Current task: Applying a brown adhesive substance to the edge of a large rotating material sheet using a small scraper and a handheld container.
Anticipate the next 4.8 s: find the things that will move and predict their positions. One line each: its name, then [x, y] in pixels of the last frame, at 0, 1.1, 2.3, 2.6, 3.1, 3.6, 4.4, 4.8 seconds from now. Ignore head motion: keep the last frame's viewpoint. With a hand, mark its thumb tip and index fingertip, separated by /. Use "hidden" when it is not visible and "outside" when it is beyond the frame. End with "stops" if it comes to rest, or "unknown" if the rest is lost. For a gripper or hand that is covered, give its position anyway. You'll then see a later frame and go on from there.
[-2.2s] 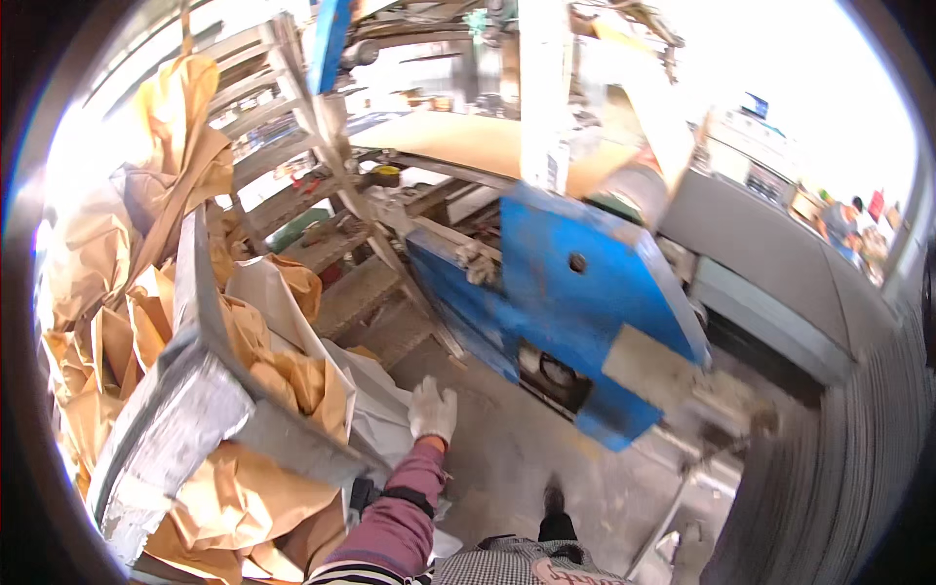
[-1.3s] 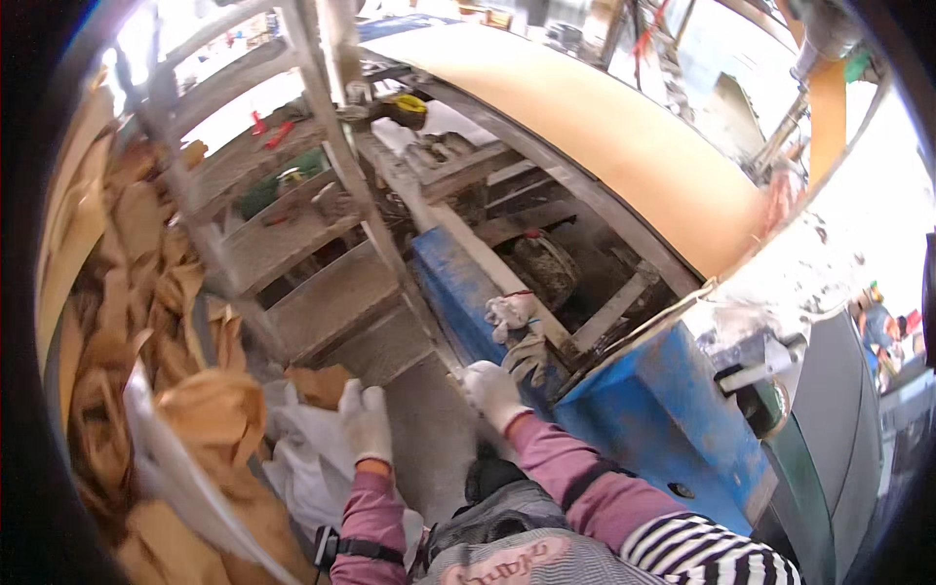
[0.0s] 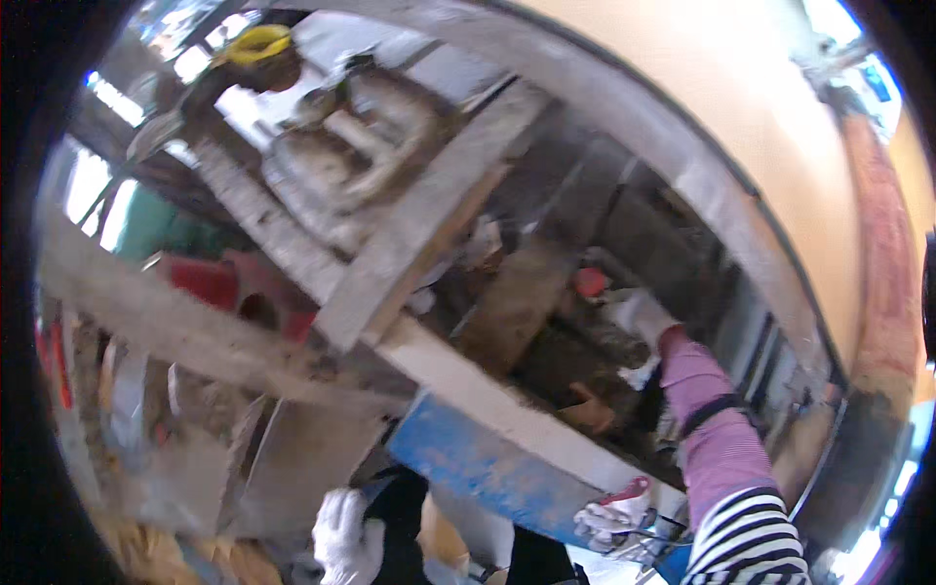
dirty white plastic jerrycan: [611, 319] hidden [270, 510] [261, 518] [265, 519] [269, 506] stops
red screw cap: [591, 281] outside [256, 548] [244, 558] [250, 569] [251, 546] [236, 556] [201, 555]
left hand: [373, 525]/[361, 499] [392, 584]/[375, 571] [262, 556]/[247, 545] [246, 564]/[230, 551] [265, 573]/[240, 555] [273, 552]/[252, 538] [259, 559]/[245, 542] [215, 551]/[221, 539]

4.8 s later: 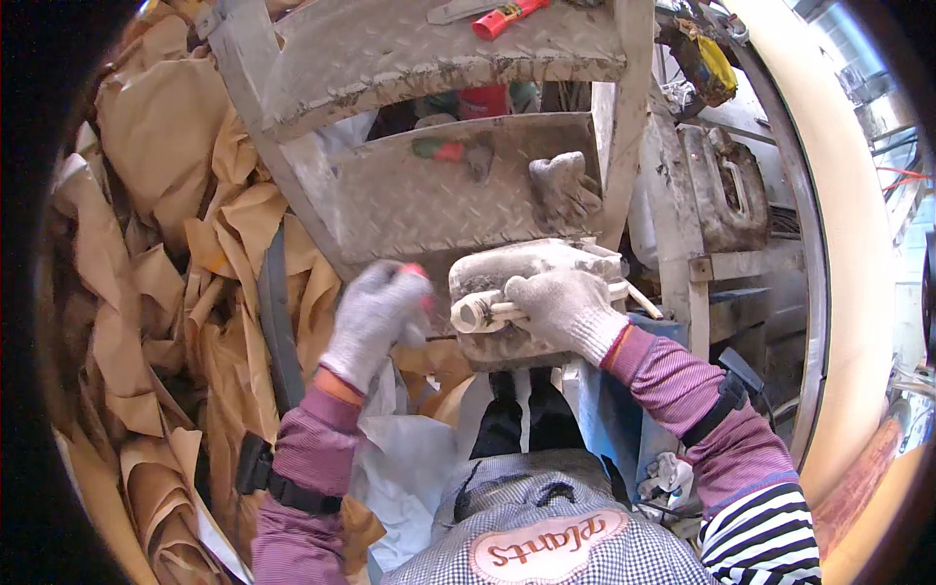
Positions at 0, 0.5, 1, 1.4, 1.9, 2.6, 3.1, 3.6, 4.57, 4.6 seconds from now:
dirty white plastic jerrycan: [529, 301] [531, 295] [532, 287] [555, 290] stops
red screw cap: [415, 276] [421, 198] [428, 211] stops
left hand: [425, 286]/[417, 281] [428, 212]/[412, 190] [355, 228]/[329, 201] [507, 86]/[514, 28] [648, 4]/outside outside outside outside stops
right hand: [523, 313]/[527, 301] [522, 325]/[531, 311] [535, 330]/[522, 297] [699, 161]/[693, 154] [778, 127]/[774, 127] [723, 60]/[719, 56] [703, 48]/[695, 43] [708, 50]/[699, 43] [718, 95]/[713, 93] [720, 95]/[713, 92]

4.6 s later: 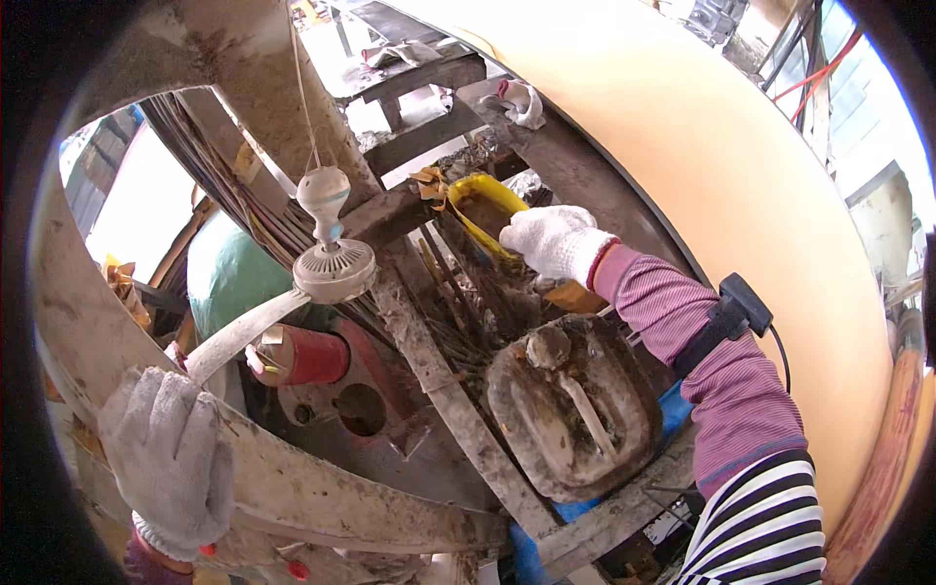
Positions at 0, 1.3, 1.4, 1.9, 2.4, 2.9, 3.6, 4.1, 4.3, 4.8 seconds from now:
dirty white plastic jerrycan: [456, 570] [410, 581] [410, 584] outside hidden [854, 455] stops
left hand: [201, 445]/[196, 405] outside outside outside outside [238, 577]/[244, 561] [453, 403]/[447, 388] [448, 211]/[429, 212] [454, 198]/[438, 198] [449, 208]/[447, 207]
right hand: [528, 253]/[520, 247] outside outside unknown

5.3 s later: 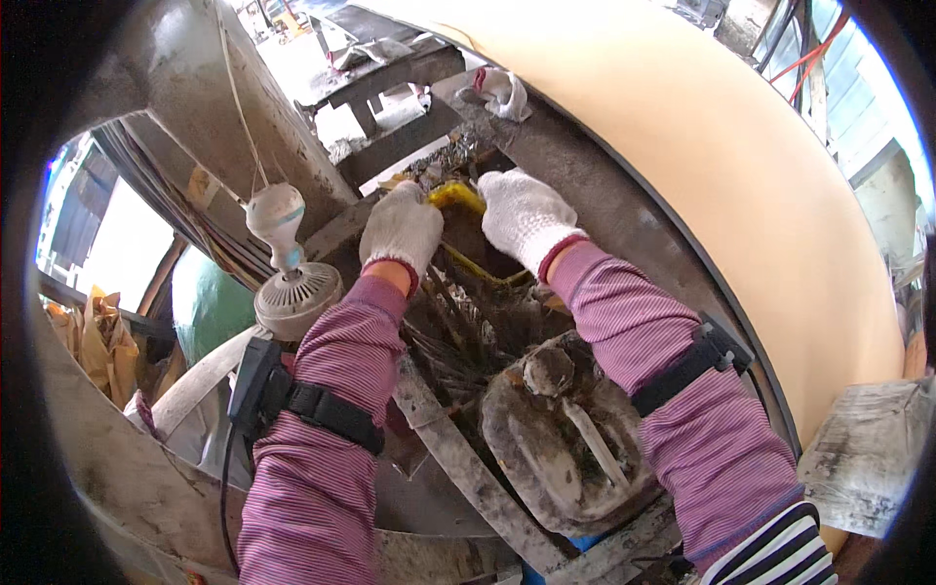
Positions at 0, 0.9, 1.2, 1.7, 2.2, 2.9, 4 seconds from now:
yellow cut-open plastic container: [471, 234] [477, 229] [477, 228] [475, 227] [480, 223] [478, 215] [473, 207]
right hand: [497, 205]/[492, 196] [518, 231]/[515, 214] [524, 228]/[516, 208] [522, 212]/[519, 206] [517, 282]/[508, 265] [515, 250]/[511, 247] [511, 243]/[506, 235]

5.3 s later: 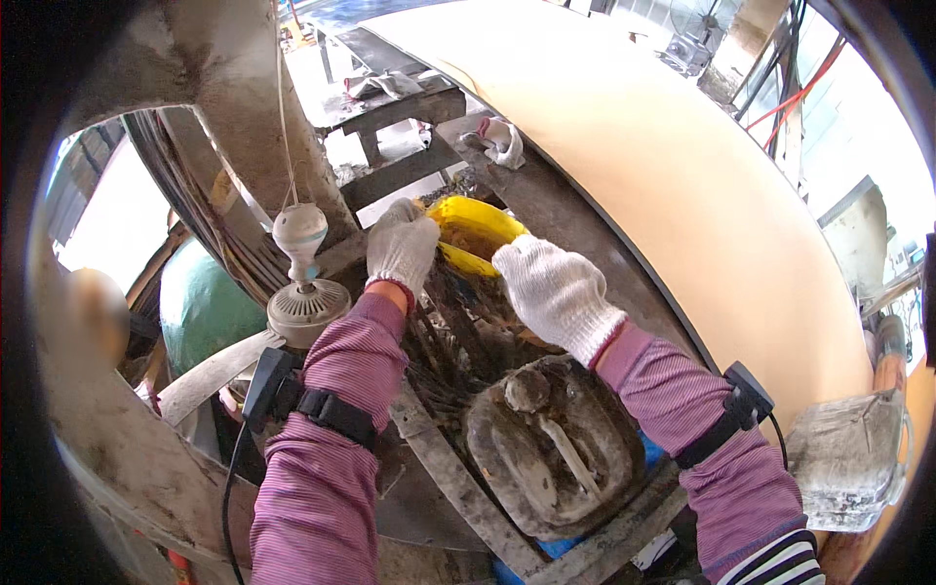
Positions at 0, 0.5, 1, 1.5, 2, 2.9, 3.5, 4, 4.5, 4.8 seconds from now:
yellow cut-open plastic container: [477, 237] [473, 220] [652, 321] [727, 477] [727, 473] [767, 493] [879, 504] hidden hidden hidden
left hand: [421, 224]/[418, 219] [412, 207]/[412, 207] [548, 277]/[538, 270] [693, 463]/[689, 461] [685, 435]/[661, 434] [783, 499]/[766, 471] unknown
right hand: [512, 279]/[507, 267] [525, 255]/[516, 238] [705, 414]/[702, 401] [732, 518]/[736, 513] [733, 508]/[744, 501] [748, 523]/[781, 490] [825, 553]/[864, 505] [839, 561]/[872, 511] [834, 566]/[866, 513] [830, 570]/[859, 514]

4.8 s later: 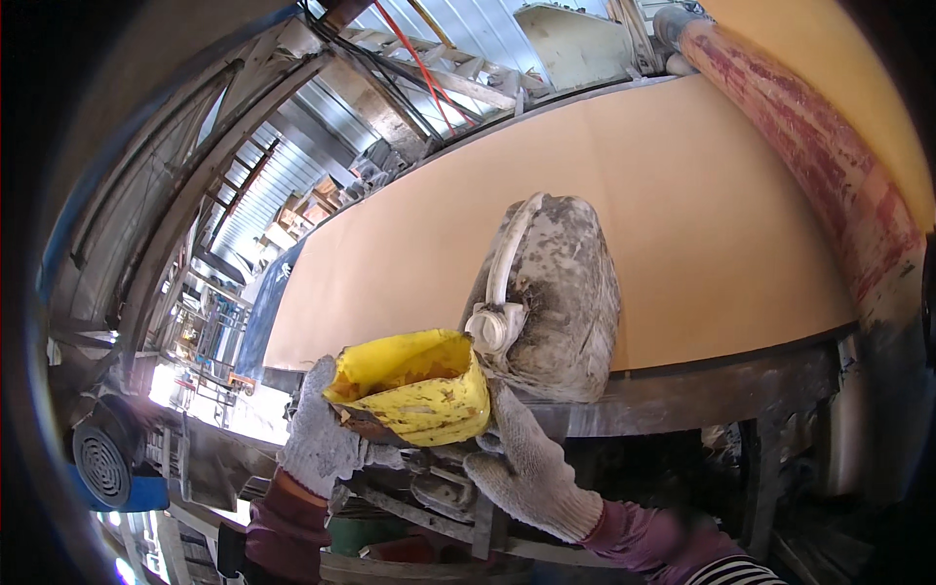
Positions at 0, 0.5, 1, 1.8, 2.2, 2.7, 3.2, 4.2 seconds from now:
yellow cut-open plastic container: [411, 388] [408, 387] [404, 385] [400, 380] [397, 379] [395, 373] [404, 376] [438, 387]
left hand: [334, 358]/[388, 356] [320, 343]/[383, 351] [320, 330]/[389, 350] [323, 315]/[375, 333] [332, 331]/[366, 335] [323, 306]/[364, 327] [328, 327]/[388, 342] [352, 388]/[404, 365]
right hand: [472, 461]/[496, 387] [470, 464]/[492, 390] [468, 469]/[488, 390] [462, 471]/[480, 391] [460, 471]/[482, 392] [454, 467]/[471, 390] [464, 456]/[484, 385] [499, 428]/[512, 372]

